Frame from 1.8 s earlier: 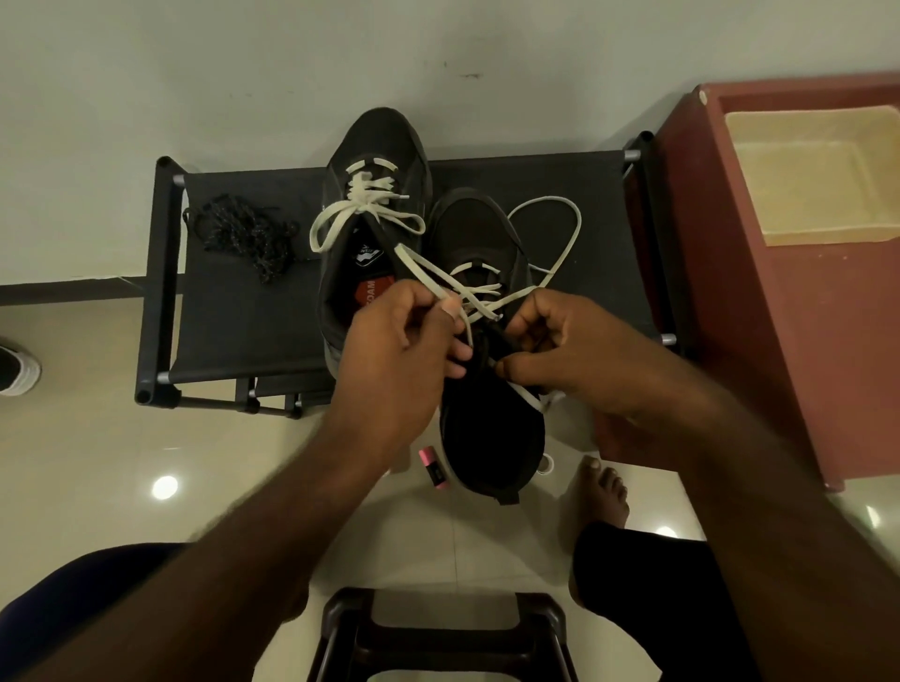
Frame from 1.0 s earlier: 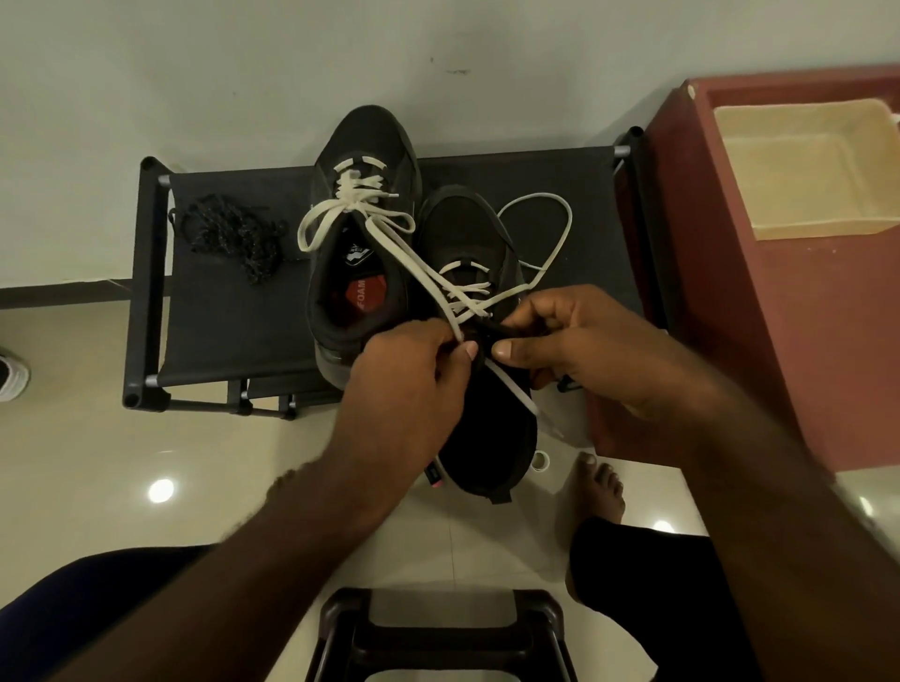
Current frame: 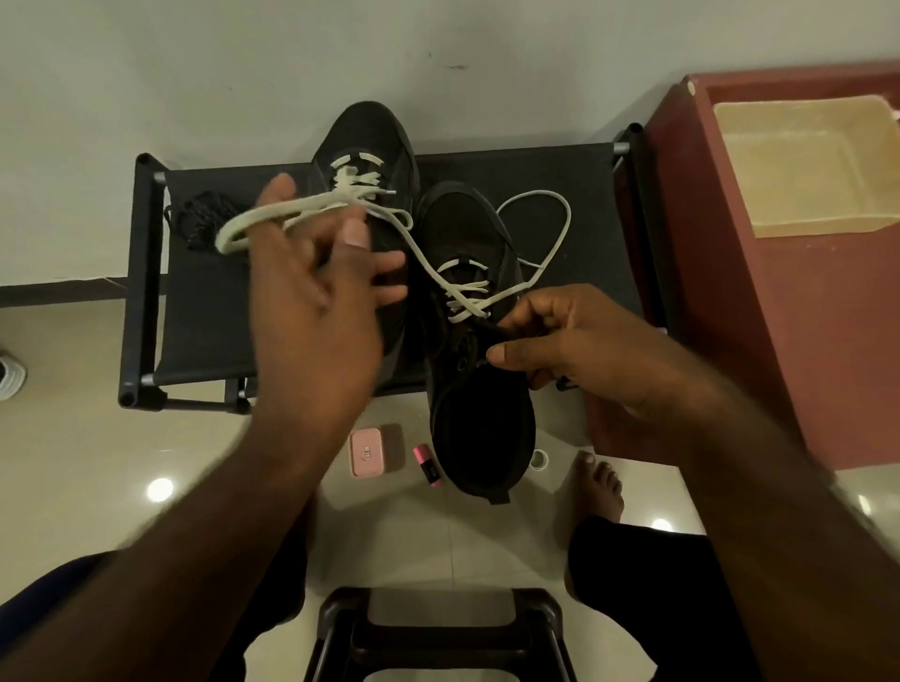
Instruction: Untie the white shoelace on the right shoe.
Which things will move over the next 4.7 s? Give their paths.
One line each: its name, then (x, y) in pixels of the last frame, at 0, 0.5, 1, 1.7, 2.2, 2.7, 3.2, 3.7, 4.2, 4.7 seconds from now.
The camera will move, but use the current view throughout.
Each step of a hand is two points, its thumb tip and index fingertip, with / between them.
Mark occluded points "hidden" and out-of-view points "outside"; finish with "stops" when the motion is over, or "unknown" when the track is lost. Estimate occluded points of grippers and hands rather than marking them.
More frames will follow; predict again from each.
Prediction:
white shoelace: (450, 285) (458, 288) (456, 296) (518, 290) (500, 296) (484, 298) (451, 267) (472, 286) stops
left hand: (351, 225)/(316, 183) (471, 372)/(464, 312) (471, 384)/(471, 325) (475, 372)/(452, 274) (464, 369)/(468, 313) (465, 330)/(452, 322) (224, 181)/(225, 189) (470, 333)/(471, 263) (478, 327)/(471, 299) (444, 318)/(443, 327)
right hand: (491, 354)/(496, 346) (491, 286)/(498, 288) (465, 334)/(451, 315) (594, 244)/(581, 247) (479, 391)/(524, 238) (473, 351)/(515, 228) (467, 344)/(525, 225) (474, 346)/(509, 279) (477, 348)/(506, 295) (505, 338)/(535, 343)

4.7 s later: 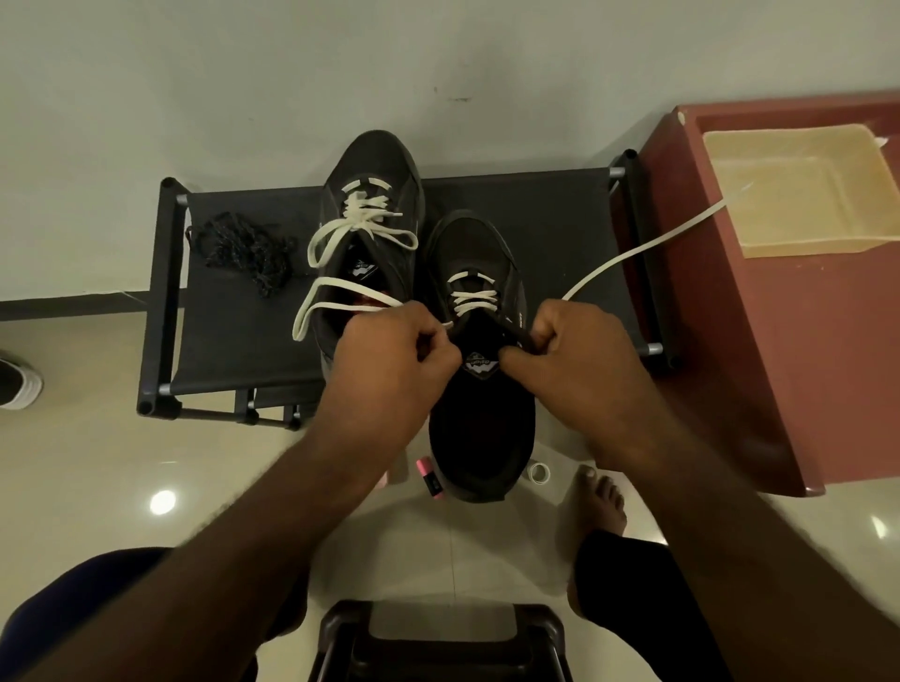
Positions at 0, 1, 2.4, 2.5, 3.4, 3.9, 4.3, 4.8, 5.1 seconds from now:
white shoelace: (474, 300) (486, 313) (469, 296) (467, 301) (467, 300) (471, 302) (463, 306) (424, 291) (455, 299)
left hand: (446, 334)/(445, 341) (474, 326)/(486, 282) (476, 335)/(487, 303) (472, 329)/(474, 314) (464, 324)/(462, 314) (462, 300)/(476, 270) (457, 306)/(469, 295) (462, 339)/(493, 302) (435, 274)/(446, 255)
right hand: (504, 353)/(532, 358) (486, 392)/(521, 389) (475, 399)/(508, 393) (471, 400)/(507, 391) (470, 396)/(513, 391) (470, 399)/(507, 391) (466, 398)/(509, 390) (471, 399)/(510, 393) (468, 392)/(513, 387)

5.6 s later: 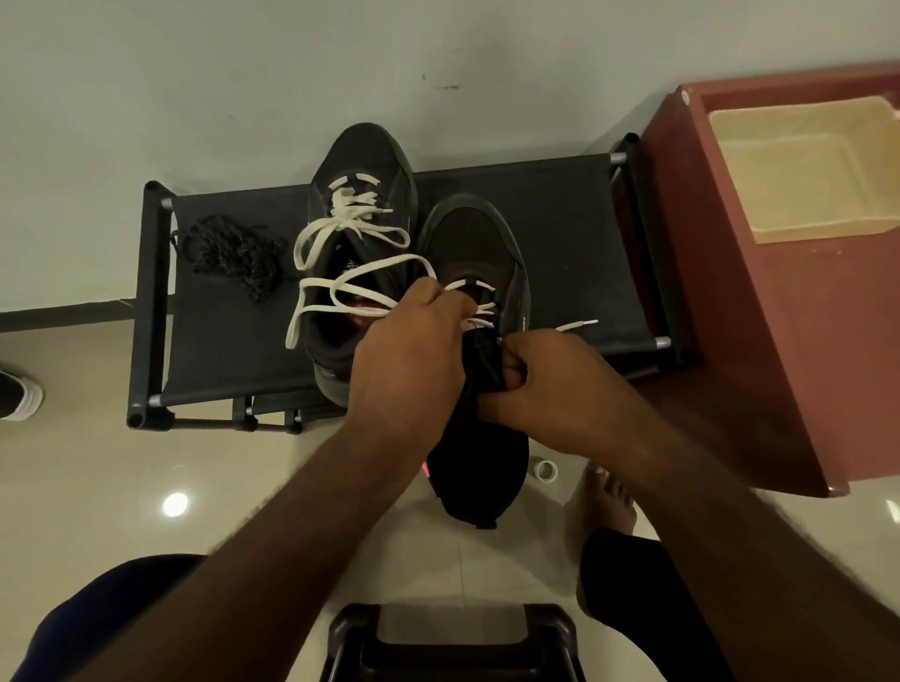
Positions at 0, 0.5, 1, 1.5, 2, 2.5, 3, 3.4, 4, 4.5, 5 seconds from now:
white shoelace: (413, 285) (405, 298) (441, 289) (423, 292) (390, 293) stops
left hand: (454, 309)/(468, 293) (465, 334)/(496, 285) (409, 254)/(417, 244) (395, 267)/(378, 194) (459, 396)/(449, 354) (444, 390)/(435, 321) (453, 396)/(439, 327) (448, 391)/(434, 322) (459, 378)/(447, 320) (464, 373)/(454, 323) (465, 374)/(455, 318)
right hand: (473, 398)/(515, 393) (471, 393)/(511, 388) (470, 388)/(512, 384) (474, 385)/(514, 382) (474, 387)/(494, 356) (472, 359)/(489, 348) (478, 325)/(468, 316) (469, 330)/(467, 330) (473, 317)/(461, 304) (469, 312)/(467, 318) (458, 319)/(462, 304)

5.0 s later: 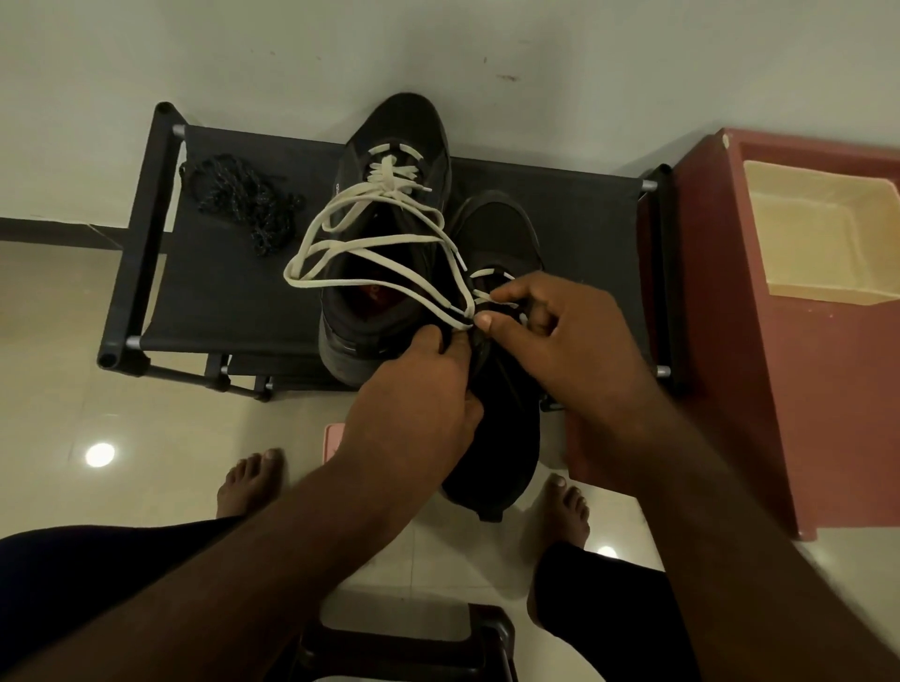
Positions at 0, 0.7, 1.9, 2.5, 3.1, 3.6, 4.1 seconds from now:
white shoelace: (415, 273) (422, 275) (423, 278) (424, 277) (449, 292) (470, 299) (461, 298)
right hand: (483, 313)/(486, 299) (504, 288)/(505, 249) (508, 291)/(506, 299) (497, 310)/(491, 299) (518, 294)/(504, 274) (570, 250)/(568, 248) (502, 298)/(503, 298)

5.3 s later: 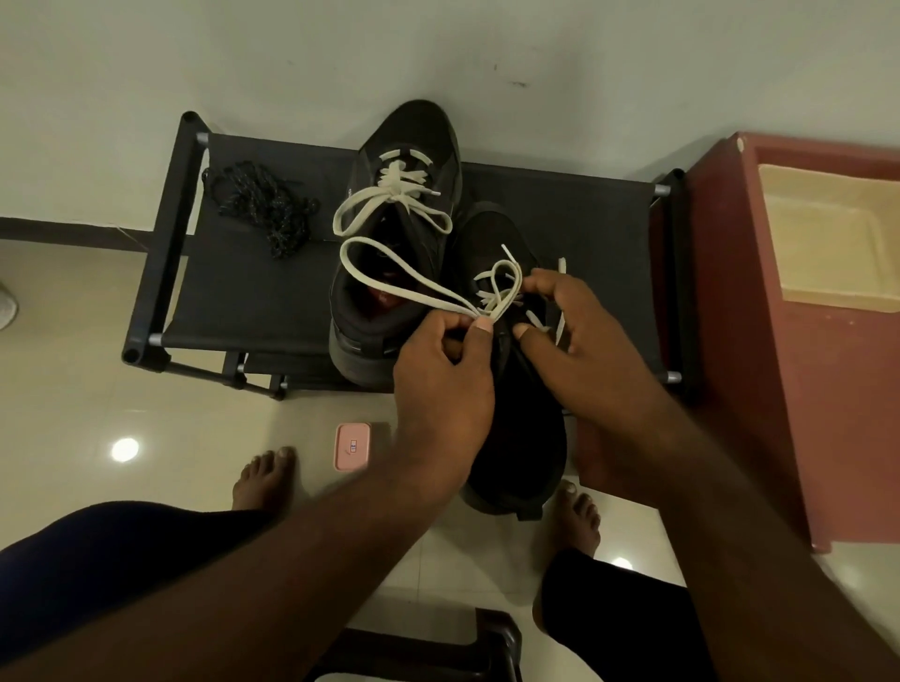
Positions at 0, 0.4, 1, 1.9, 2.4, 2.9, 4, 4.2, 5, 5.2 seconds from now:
black sneaker: (509, 360) (499, 360) (506, 359) (511, 362) (520, 365) (515, 367) (498, 381) stops
white shoelace: (487, 302) (479, 279) (478, 295) (509, 305) (519, 288) (519, 288) (505, 324) (507, 325) (525, 318) (521, 322)
left hand: (483, 313)/(490, 320) (398, 232)/(418, 241) (526, 369)/(508, 314) (489, 389)/(489, 325) (528, 346)/(476, 261) (507, 341)/(495, 323) (471, 368)/(481, 351) (486, 362)/(505, 346) (504, 303)/(503, 304) (504, 315)/(531, 294)
right hand: (519, 325)/(516, 279) (504, 328)/(502, 283) (520, 286)/(518, 287) (593, 284)/(623, 249) (514, 358)/(534, 284) (534, 320)/(530, 290) (493, 355)/(539, 300) (487, 347)/(538, 296) (488, 363)/(555, 282) (488, 365)/(550, 284)

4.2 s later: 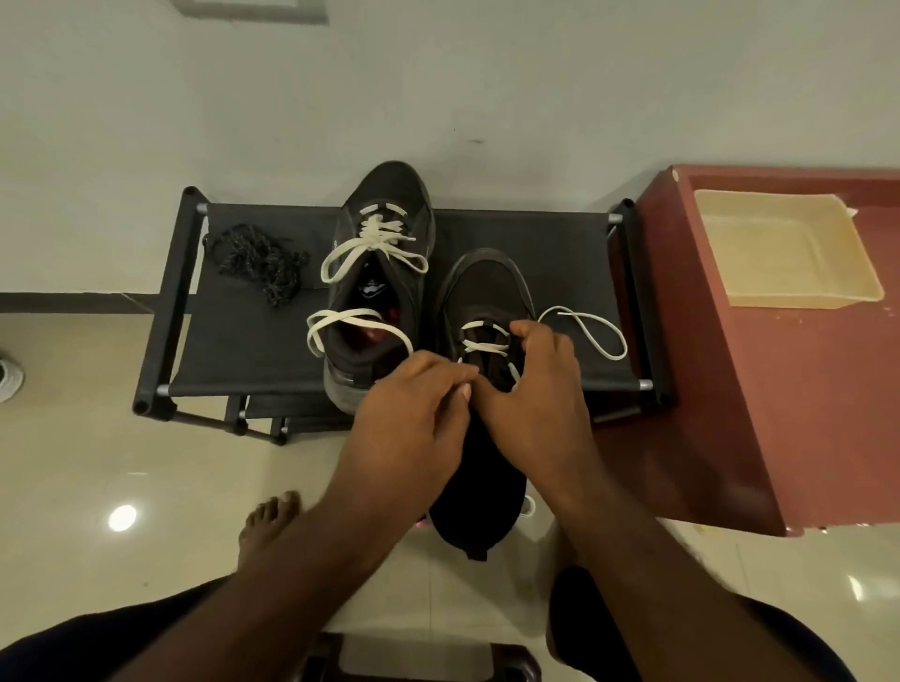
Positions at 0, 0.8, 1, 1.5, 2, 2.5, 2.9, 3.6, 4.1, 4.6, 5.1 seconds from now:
white shoelace: (480, 346) (498, 340) (496, 343) (490, 339) (496, 346) (497, 347) (489, 326) (511, 350) (497, 326) (466, 344) (498, 337)
left hand: (464, 380)/(480, 364) (477, 328)/(478, 329) (479, 338)/(502, 318) (472, 313)/(489, 308) (503, 345)/(493, 336) (500, 348)/(497, 345) (468, 288)/(477, 301) (513, 352)/(531, 314) (495, 306)/(522, 307) (426, 288)/(464, 273) (498, 330)/(502, 334)
right hand: (466, 368)/(509, 320) (468, 382)/(522, 306) (469, 384)/(518, 308) (467, 375)/(520, 309) (473, 373)/(521, 309) (470, 366)/(518, 308) (461, 379)/(521, 306) (462, 370)/(549, 302) (457, 373)/(567, 298) (461, 376)/(549, 300) (458, 369)/(548, 300)

